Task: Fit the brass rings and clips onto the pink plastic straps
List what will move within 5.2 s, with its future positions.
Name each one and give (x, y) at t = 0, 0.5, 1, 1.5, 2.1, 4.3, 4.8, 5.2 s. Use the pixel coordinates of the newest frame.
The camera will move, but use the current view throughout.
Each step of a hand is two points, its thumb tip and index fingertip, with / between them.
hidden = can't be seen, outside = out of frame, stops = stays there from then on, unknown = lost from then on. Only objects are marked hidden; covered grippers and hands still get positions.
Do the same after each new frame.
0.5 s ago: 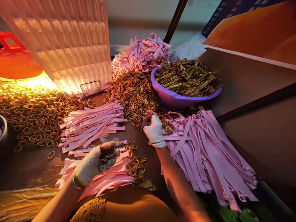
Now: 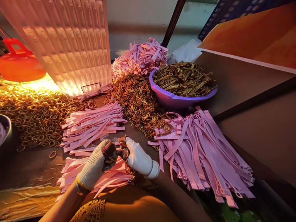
small bunch of brass rings and clips: (118, 151) (119, 151) (124, 140) (123, 143) (117, 144) (109, 165) (112, 157) (114, 156)
brass clip: hidden hidden hidden hidden hidden hidden (135, 123) (116, 148)
left hand: (113, 143)/(110, 151) (118, 146)/(115, 152) (109, 109)/(112, 112) unknown
right hand: (118, 151)/(116, 143) (123, 154)/(121, 152) (129, 145)/(124, 141) (126, 149)/(122, 145) (125, 150)/(122, 147) (140, 122)/(138, 122) (137, 125)/(135, 125) (120, 158)/(112, 154)

